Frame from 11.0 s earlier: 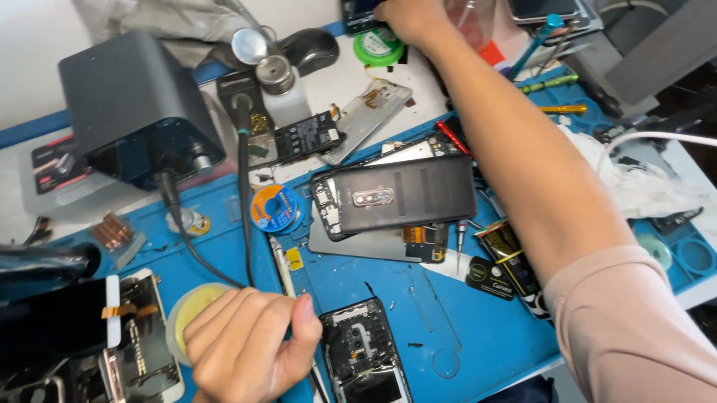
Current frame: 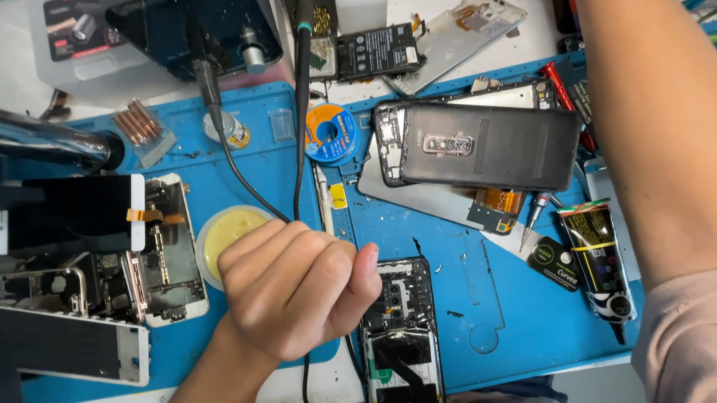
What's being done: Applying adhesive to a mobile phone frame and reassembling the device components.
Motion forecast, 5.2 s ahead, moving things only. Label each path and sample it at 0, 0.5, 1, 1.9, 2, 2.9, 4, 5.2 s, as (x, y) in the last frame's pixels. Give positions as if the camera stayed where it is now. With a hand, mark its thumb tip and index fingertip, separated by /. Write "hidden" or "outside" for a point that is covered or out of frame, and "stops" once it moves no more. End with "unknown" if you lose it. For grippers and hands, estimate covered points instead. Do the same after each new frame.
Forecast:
opened black phone frame: (401, 334) (401, 334) (401, 334) (403, 341) (404, 340) (451, 322) (458, 329) (363, 308)
left hand: (372, 254)/(344, 271) (374, 260)/(342, 281) (365, 257)/(327, 289) (366, 272)/(360, 289) (373, 281)/(362, 282) (391, 263)/(427, 204) (435, 317)/(447, 209) (317, 261)/(328, 166)

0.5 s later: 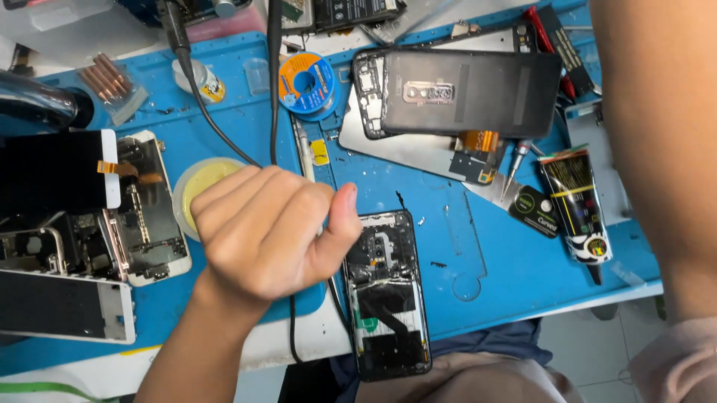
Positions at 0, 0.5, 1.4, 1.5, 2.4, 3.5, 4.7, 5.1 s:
opened black phone frame: (387, 294) (387, 294) (389, 294) (390, 294) (433, 268) (440, 275) (344, 253) (368, 273)
small black plastic strip: (400, 200) (400, 200) (400, 200) (400, 200) hidden hidden hidden (426, 208)
left hand: (349, 189)/(320, 217) (342, 191)/(306, 228) (350, 226)/(345, 244) (357, 235)/(347, 236) (368, 196)/(405, 143) (410, 242)/(425, 147) (292, 190)/(304, 108) (322, 212)/(348, 133)

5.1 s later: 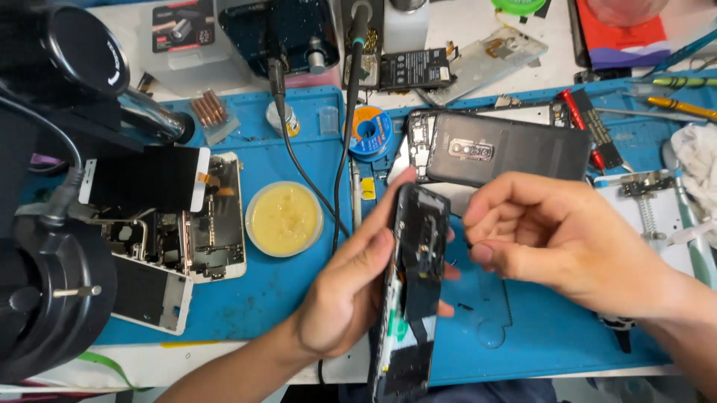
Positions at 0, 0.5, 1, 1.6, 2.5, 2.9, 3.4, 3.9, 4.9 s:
opened black phone frame: (412, 296) (435, 317) (433, 321) (430, 316) (418, 306) (394, 283) (394, 276) (399, 286) (415, 315)
small black plastic strip: (469, 245) (474, 270) (472, 276) (469, 272) (498, 285) hidden hidden hidden hidden
tiny black side button: (465, 307) (465, 307) (465, 307) (465, 307) (465, 307) (465, 307) (451, 299) (467, 321) (455, 287)
left hand: (390, 232)/(410, 172) (420, 260)/(449, 207) (420, 260)/(452, 213) (423, 262)/(448, 211) (406, 247)/(448, 208) (383, 231)/(417, 182) (375, 225)/(408, 177) (383, 232)/(416, 185) (423, 267)/(452, 224)
right hand: (478, 256)/(467, 231) (482, 266)/(475, 255) (487, 277)/(473, 261) (483, 268)/(474, 259) (515, 291)/(505, 283) (494, 292)/(483, 284) (474, 305)/(448, 299) (474, 326)/(477, 318) (468, 292)/(467, 284)

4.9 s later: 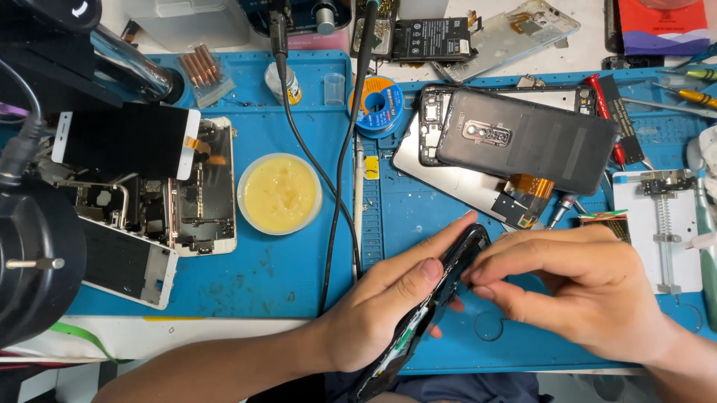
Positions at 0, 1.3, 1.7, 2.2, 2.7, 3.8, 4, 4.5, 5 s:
opened black phone frame: (423, 313) (417, 324) (418, 324) (417, 320) (416, 320) (415, 328) (414, 327) (413, 332) (412, 337)
left hand: (438, 263)/(469, 217) (439, 259)/(471, 228) (440, 260)/(470, 228) (441, 262)/(471, 231) (441, 264)/(471, 230) (445, 255)/(492, 244) (442, 256)/(489, 241) (444, 263)/(481, 241) (445, 265)/(480, 246)
right hand: (481, 292)/(481, 283) (466, 273)/(454, 270) (467, 277)/(455, 272) (469, 282)/(456, 274) (469, 282)/(459, 269) (483, 278)/(466, 268) (483, 284)/(469, 272) (475, 287)/(457, 270) (481, 295)/(464, 273)

